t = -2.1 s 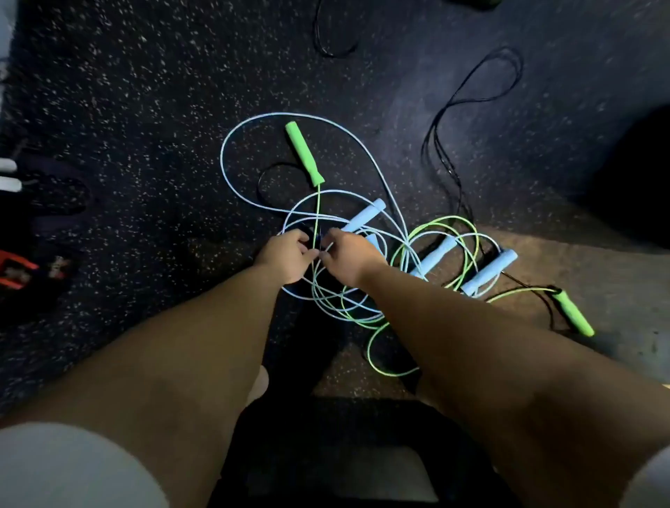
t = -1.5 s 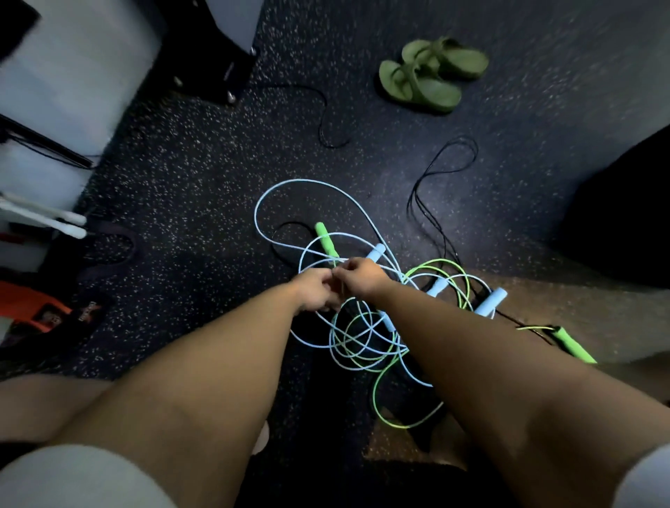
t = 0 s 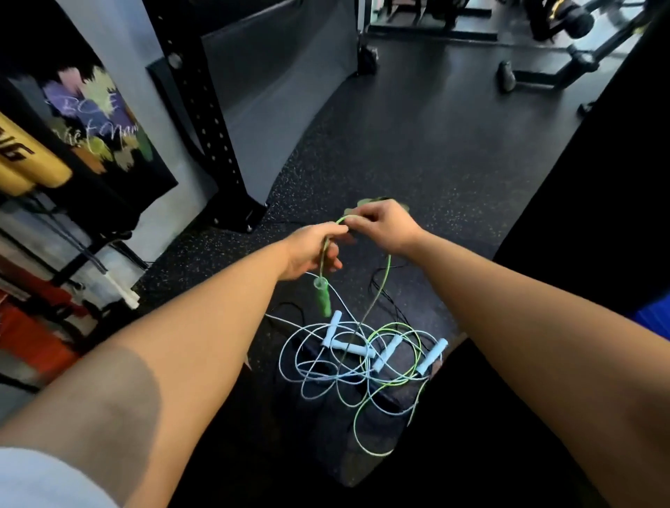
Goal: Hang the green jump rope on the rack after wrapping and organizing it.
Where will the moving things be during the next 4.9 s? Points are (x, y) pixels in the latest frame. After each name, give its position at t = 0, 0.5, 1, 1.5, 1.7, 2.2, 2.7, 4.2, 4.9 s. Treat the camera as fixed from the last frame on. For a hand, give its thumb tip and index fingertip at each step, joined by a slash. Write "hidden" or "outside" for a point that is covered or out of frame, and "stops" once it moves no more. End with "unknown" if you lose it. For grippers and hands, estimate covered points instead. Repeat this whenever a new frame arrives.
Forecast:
green jump rope: (372, 299) (369, 272) (350, 264) (355, 276) (370, 284) (375, 270) (357, 255) (352, 225) (326, 226)
left hand: (341, 231)/(348, 245) (344, 199)/(357, 221) (320, 165)/(352, 190) (299, 165)/(340, 193) (315, 177)/(347, 210) (335, 181)/(361, 235) (291, 158)/(357, 180) (310, 163)/(359, 209) (298, 169)/(328, 198)
right hand: (348, 221)/(347, 224) (356, 207)/(359, 209) (345, 242)/(344, 249) (335, 250)/(348, 259) (331, 238)/(340, 247) (347, 219)/(365, 221) (347, 233)/(349, 251) (356, 207)/(362, 241) (341, 238)/(347, 245)

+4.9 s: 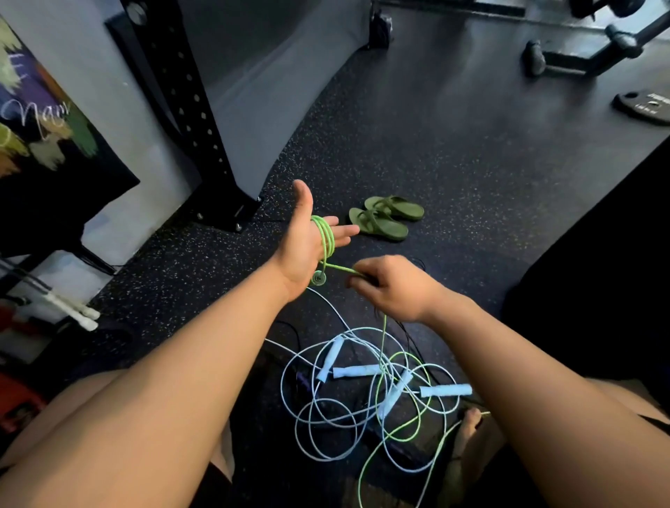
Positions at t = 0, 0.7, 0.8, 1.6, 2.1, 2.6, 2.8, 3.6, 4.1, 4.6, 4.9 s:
green jump rope: (333, 262) (352, 293) (358, 295) (333, 242) (353, 271) (365, 288) (367, 295) (324, 228) (354, 287) (348, 240) (324, 227)
left hand: (296, 185)/(335, 218) (355, 212)/(363, 303) (350, 206)/(361, 297) (251, 179)/(351, 202) (328, 205)/(383, 278) (330, 198)/(372, 295) (335, 202)/(374, 305) (256, 175)/(342, 199) (346, 209)/(379, 305) (253, 170)/(355, 222) (240, 174)/(345, 195)
right hand: (352, 280)/(360, 288) (358, 276)/(376, 275) (361, 269)/(381, 276) (368, 314)/(370, 325) (365, 270)/(367, 270) (371, 262)/(391, 272) (369, 262)/(396, 280) (354, 288)/(360, 298) (368, 272)/(388, 269) (367, 284)/(370, 290) (363, 297)/(357, 301)

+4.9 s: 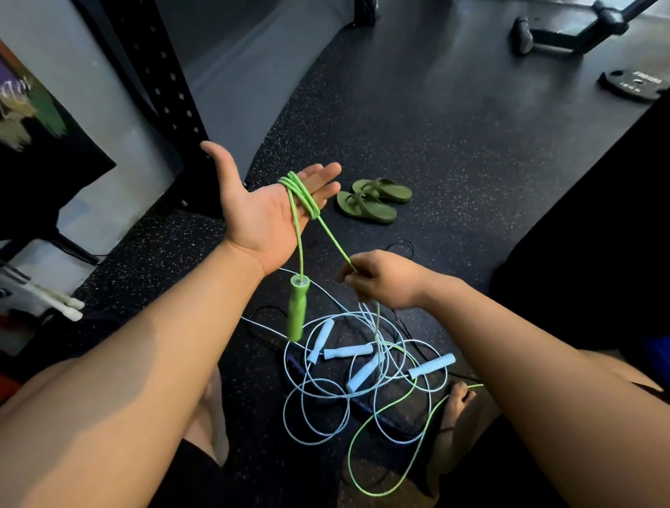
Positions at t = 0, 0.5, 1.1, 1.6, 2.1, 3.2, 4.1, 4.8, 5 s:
green jump rope: (306, 204) (331, 250) (340, 256) (298, 195) (316, 245) (283, 194) (336, 231) (313, 222) (328, 253)
left hand: (214, 148)/(326, 170) (326, 186)/(365, 259) (295, 166)/(335, 257) (206, 142)/(316, 165) (318, 182)/(344, 251) (222, 144)/(306, 172) (257, 144)/(317, 224) (297, 165)/(339, 220) (339, 189)/(352, 261)
right hand: (347, 274)/(343, 279) (347, 253)/(348, 247) (355, 239)/(365, 262) (346, 285)/(351, 293) (346, 247)/(342, 247) (344, 266)/(336, 276) (357, 238)/(366, 256) (346, 257)/(343, 262) (349, 251)/(349, 249)

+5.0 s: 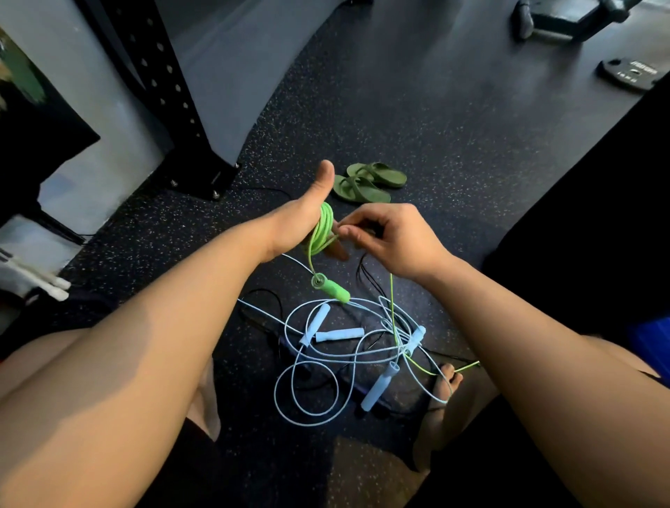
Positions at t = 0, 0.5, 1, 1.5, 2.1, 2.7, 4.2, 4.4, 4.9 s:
green jump rope: (321, 230) (333, 242) (319, 189) (303, 163) (326, 215) (335, 251) (333, 243) (327, 208) (293, 172)
left hand: (334, 163)/(346, 241) (305, 146)/(335, 248) (232, 101)/(303, 177) (184, 92)/(318, 130) (325, 142)/(349, 228) (310, 147)/(327, 258) (305, 140)/(336, 247) (244, 111)/(317, 198) (206, 105)/(313, 143)
right hand: (342, 229)/(343, 227) (359, 207)/(354, 221) (366, 257)/(369, 268) (347, 241)/(356, 253) (340, 237)/(338, 232) (353, 205)/(354, 239) (357, 205)/(361, 223) (366, 202)/(356, 233) (349, 264)/(342, 269)

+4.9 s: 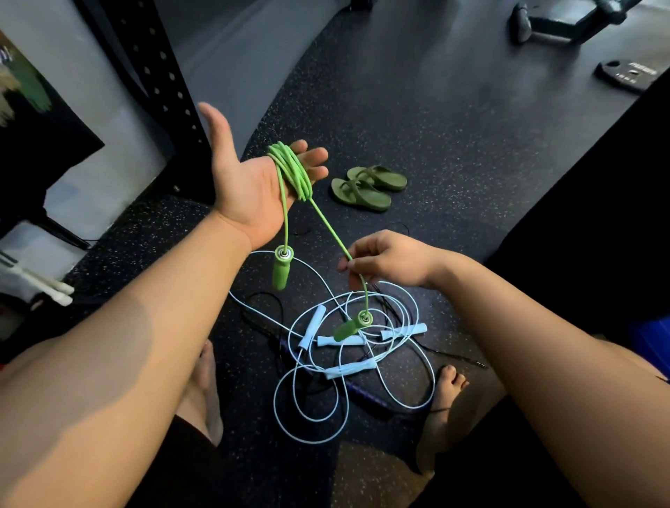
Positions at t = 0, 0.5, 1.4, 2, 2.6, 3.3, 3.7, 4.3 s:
green jump rope: (293, 176) (321, 237) (329, 237) (304, 226) (87, 275) outside outside outside
left hand: (208, 112)/(312, 147) (337, 172)/(345, 259) (293, 139)/(320, 235) (277, 135)/(298, 217) (53, 281)/(80, 253) outside outside outside
right hand: (349, 266)/(343, 270) (345, 252)/(340, 256) (349, 224)/(332, 217) (318, 222)/(316, 226) (101, 263)/(101, 255) outside outside outside

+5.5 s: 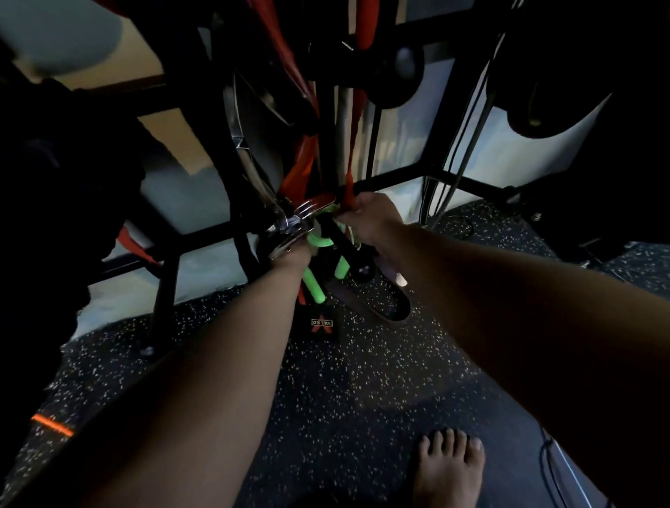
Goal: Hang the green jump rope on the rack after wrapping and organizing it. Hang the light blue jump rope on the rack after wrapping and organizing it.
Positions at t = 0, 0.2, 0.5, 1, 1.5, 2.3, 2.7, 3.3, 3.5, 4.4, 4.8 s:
green jump rope: (319, 239) (316, 237) (374, 291) stops
right hand: (336, 219)/(342, 215) (338, 218)/(335, 212) (384, 261)/(378, 261) (635, 445)/(642, 460) outside outside outside outside unknown

